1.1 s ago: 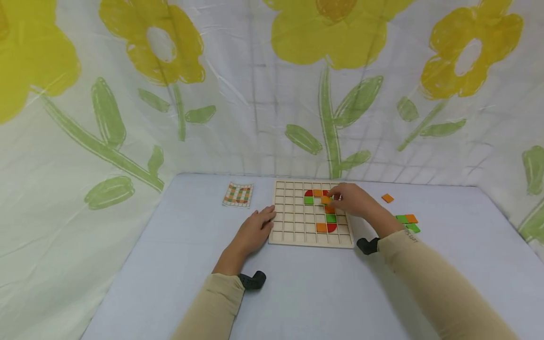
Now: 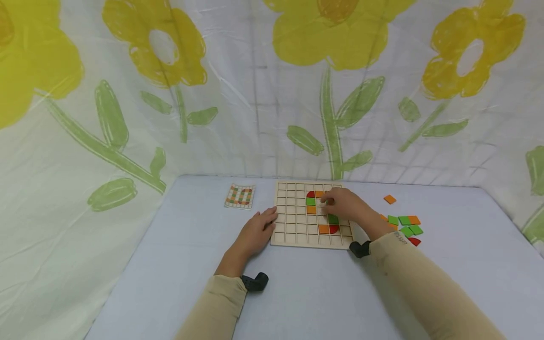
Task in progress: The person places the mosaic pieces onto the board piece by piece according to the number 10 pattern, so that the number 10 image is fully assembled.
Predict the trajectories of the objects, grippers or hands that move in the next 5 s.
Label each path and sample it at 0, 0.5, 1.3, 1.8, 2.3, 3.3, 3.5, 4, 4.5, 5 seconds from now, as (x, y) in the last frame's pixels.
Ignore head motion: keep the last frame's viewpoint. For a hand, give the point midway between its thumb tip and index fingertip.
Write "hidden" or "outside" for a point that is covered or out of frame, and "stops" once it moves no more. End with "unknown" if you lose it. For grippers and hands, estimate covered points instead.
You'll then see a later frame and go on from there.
green square tile: (393, 220) (393, 220) (393, 219) (392, 214) (388, 208) (312, 213) stops
right hand: (319, 207) (364, 198) (389, 220) (388, 217) (383, 209) (308, 213) (308, 214) (308, 216) (341, 210) (399, 233)

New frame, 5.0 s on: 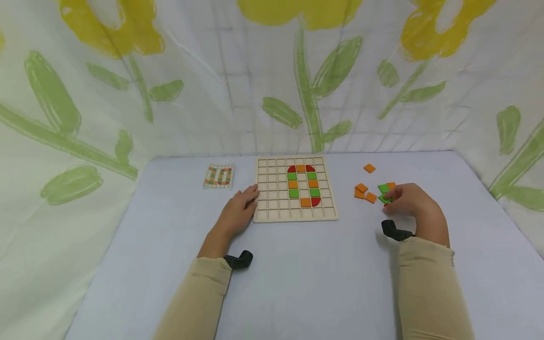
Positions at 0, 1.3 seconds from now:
right hand: (378, 204) (311, 199)

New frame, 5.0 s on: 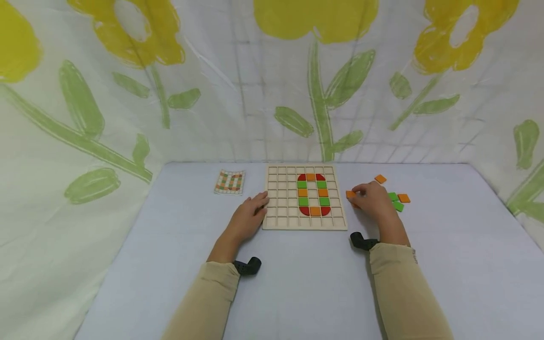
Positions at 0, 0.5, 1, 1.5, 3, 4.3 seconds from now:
orange square tile: (350, 195) (314, 182) (274, 176) stops
green square tile: (381, 203) (381, 203) (381, 203) (381, 203) (381, 203) (371, 187)
right hand: (348, 195) (313, 183) (271, 177) (268, 178) (380, 181) (371, 190)

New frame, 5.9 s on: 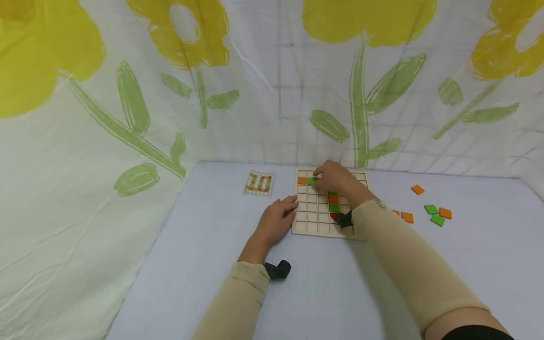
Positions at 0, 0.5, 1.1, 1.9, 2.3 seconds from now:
orange square tile: (417, 190) (417, 189) (417, 188) (411, 183) (345, 182)
right hand: (311, 180) (383, 185) (414, 192) (402, 184) (343, 183)

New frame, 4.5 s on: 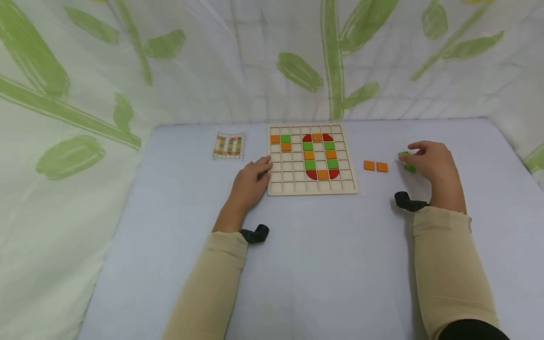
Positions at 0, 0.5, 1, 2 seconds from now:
green square tile: (405, 155) (400, 155) (400, 156) (374, 147)
right hand: (400, 153) (396, 155) (396, 156) (368, 148)

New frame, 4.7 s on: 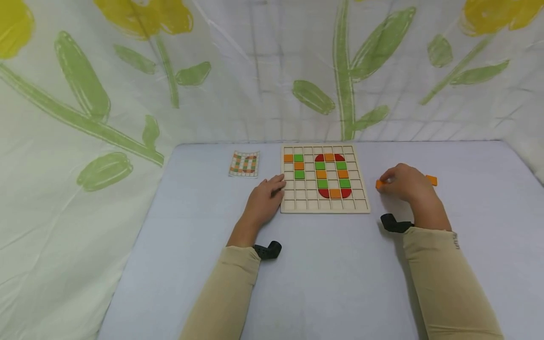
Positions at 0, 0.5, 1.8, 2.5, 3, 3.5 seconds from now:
orange square tile: (380, 184) (368, 177) (299, 184) stops
green square tile: (424, 188) (424, 188) (424, 188) (424, 188) (425, 186) (397, 179)
right hand: (378, 185) (362, 180) (295, 185) (364, 175) (419, 186) (388, 179)

